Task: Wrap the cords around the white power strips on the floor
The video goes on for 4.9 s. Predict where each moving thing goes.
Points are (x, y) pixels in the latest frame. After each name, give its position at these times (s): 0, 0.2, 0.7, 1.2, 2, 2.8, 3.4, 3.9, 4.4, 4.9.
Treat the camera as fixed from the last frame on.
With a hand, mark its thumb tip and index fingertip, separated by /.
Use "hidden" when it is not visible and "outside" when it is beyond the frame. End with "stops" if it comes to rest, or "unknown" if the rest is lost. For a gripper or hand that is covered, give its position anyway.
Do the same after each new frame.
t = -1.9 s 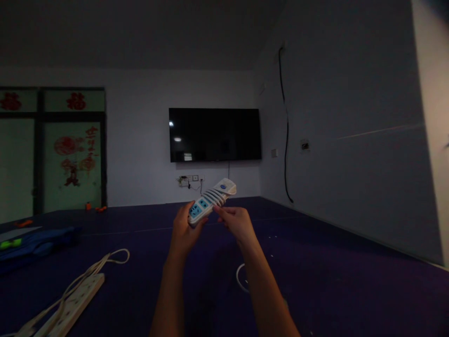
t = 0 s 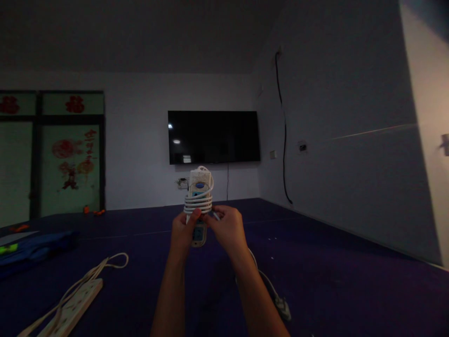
white power strip with blue sockets: (199, 204) (200, 204) (201, 204) (198, 202) (191, 202) (216, 200) (214, 198) (216, 196) (209, 196) (202, 198)
left hand: (202, 210)/(200, 217) (203, 208)/(202, 213) (202, 207)/(201, 206) (204, 208)/(196, 205) (199, 208)/(187, 204) (208, 208)/(206, 194) (209, 212)/(194, 193) (206, 209)/(207, 210) (200, 211)/(192, 209) (196, 211)/(183, 206)
right hand: (202, 215)/(202, 217) (203, 215)/(202, 213) (205, 212)/(209, 199) (204, 214)/(207, 224) (184, 221)/(200, 226) (205, 208)/(216, 218) (206, 204)/(209, 215) (210, 201)/(207, 210) (205, 205)/(207, 228) (207, 221)/(207, 224)

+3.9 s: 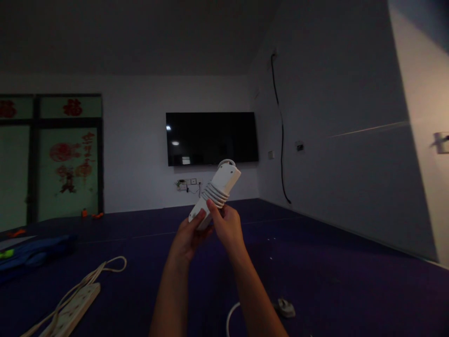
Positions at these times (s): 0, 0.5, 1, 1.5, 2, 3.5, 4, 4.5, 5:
white power strip with blue sockets: (215, 197) (208, 197) (201, 199) (205, 199) (214, 203) (205, 200) (206, 200) (216, 196) (217, 197)
left hand: (205, 210)/(206, 211) (199, 212)/(191, 210) (195, 212)/(183, 208) (197, 213)/(185, 207) (200, 216)/(193, 210) (189, 210)/(191, 211) (201, 213)/(198, 210) (214, 217)/(203, 204) (210, 217)/(203, 205)
right hand: (209, 201)/(206, 211) (205, 206)/(206, 228) (206, 222)/(207, 225) (202, 217)/(204, 224) (206, 203)/(210, 229) (218, 197)/(208, 214) (215, 205)/(214, 196) (211, 207)/(215, 201) (204, 209)/(210, 202)

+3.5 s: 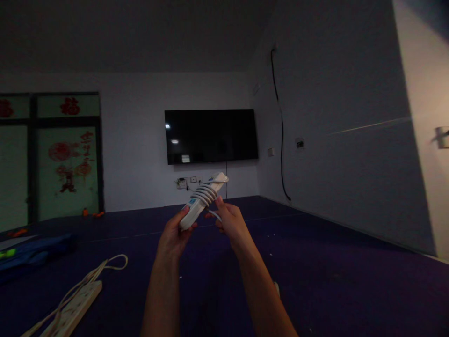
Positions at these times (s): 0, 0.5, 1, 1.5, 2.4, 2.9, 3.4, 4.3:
white power strip with blue sockets: (204, 198) (205, 198) (215, 194) (216, 195) (218, 191) (212, 194) (212, 192) (215, 196)
left hand: (189, 208)/(190, 209) (200, 211)/(197, 208) (213, 215)/(203, 202) (209, 215)/(202, 203) (196, 202)/(204, 207) (196, 204)/(191, 203) (199, 205)/(185, 198) (207, 211)/(192, 201)
right hand: (217, 195)/(207, 212) (214, 203)/(214, 194) (210, 205)/(214, 199) (203, 207)/(209, 200) (200, 205)/(209, 195) (200, 209)/(202, 209) (203, 206)/(204, 214) (212, 197)/(211, 213)

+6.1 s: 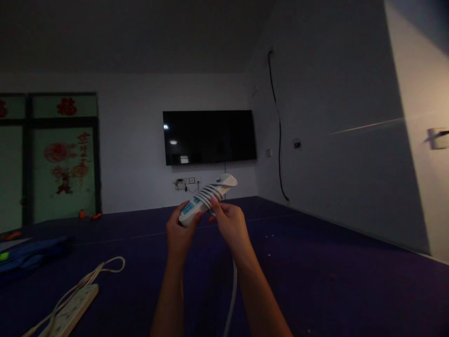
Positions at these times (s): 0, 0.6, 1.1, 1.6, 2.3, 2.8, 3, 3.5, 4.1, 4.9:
white power strip with blue sockets: (208, 198) (214, 194) (217, 192) (211, 195) (210, 192) (222, 194) (223, 195) (222, 196) (215, 193) (226, 196)
left hand: (201, 212)/(191, 203) (209, 215)/(194, 199) (198, 205)/(191, 197) (204, 211)/(202, 210) (207, 212)/(200, 206) (208, 217)/(204, 205) (215, 220)/(204, 205) (200, 206)/(204, 211) (202, 207)/(197, 200) (210, 216)/(206, 202)
right hand: (211, 199)/(207, 215) (208, 199)/(210, 200) (213, 198)/(215, 195) (205, 203)/(208, 199) (213, 198)/(215, 196) (209, 199)/(214, 196) (212, 197)/(216, 196) (211, 196)/(214, 200) stops

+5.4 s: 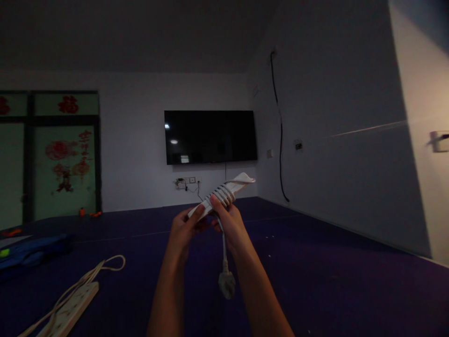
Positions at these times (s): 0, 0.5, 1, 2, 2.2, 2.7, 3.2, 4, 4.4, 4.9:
white power strip with blue sockets: (222, 197) (216, 199) (215, 198) (208, 206) (208, 208) (197, 203) (182, 204) (182, 199) (190, 205) (237, 224)
left hand: (205, 207)/(205, 209) (202, 209)/(191, 199) (205, 216)/(189, 200) (203, 212)/(202, 218) (203, 212)/(203, 217) (198, 211)/(197, 211) (181, 210)/(183, 215) (190, 206)/(185, 212) (198, 211)/(194, 218) (238, 226)/(241, 239)
right hand: (211, 196)/(212, 203) (211, 199)/(209, 208) (210, 203)/(209, 208) (203, 213)/(206, 215) (204, 213)/(206, 215) (223, 208)/(214, 208) (201, 222)/(189, 220) (198, 224)/(194, 202) (205, 223)/(202, 207) (247, 242)/(247, 229)

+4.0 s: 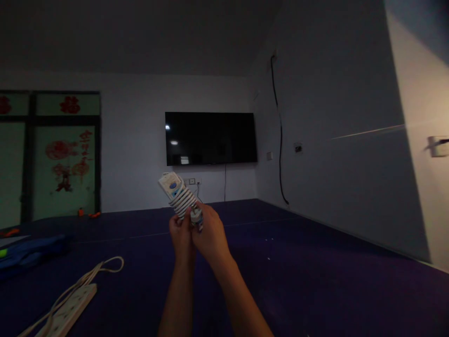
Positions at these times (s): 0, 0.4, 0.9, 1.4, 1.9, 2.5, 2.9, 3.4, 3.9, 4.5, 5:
white power strip with blue sockets: (182, 201) (189, 207) (235, 226) (279, 249) (276, 256) (278, 257) (280, 261) stops
left hand: (190, 208)/(185, 213) (198, 213)/(194, 220) (237, 229)/(241, 241) (225, 219)/(225, 224) (221, 216)/(221, 220) (213, 215)/(213, 220) (209, 215)/(210, 221) (207, 215)/(207, 221) (184, 201)/(186, 205) outside/(228, 329) (185, 305)/(185, 284)
right hand: (197, 226)/(194, 204) (204, 225)/(202, 209) (246, 245)/(247, 232) (285, 262)/(289, 259) (285, 268)/(287, 263) (283, 266)/(292, 251) (299, 257)/(305, 262) (318, 265)/(318, 279) (235, 289)/(227, 284) outside outside

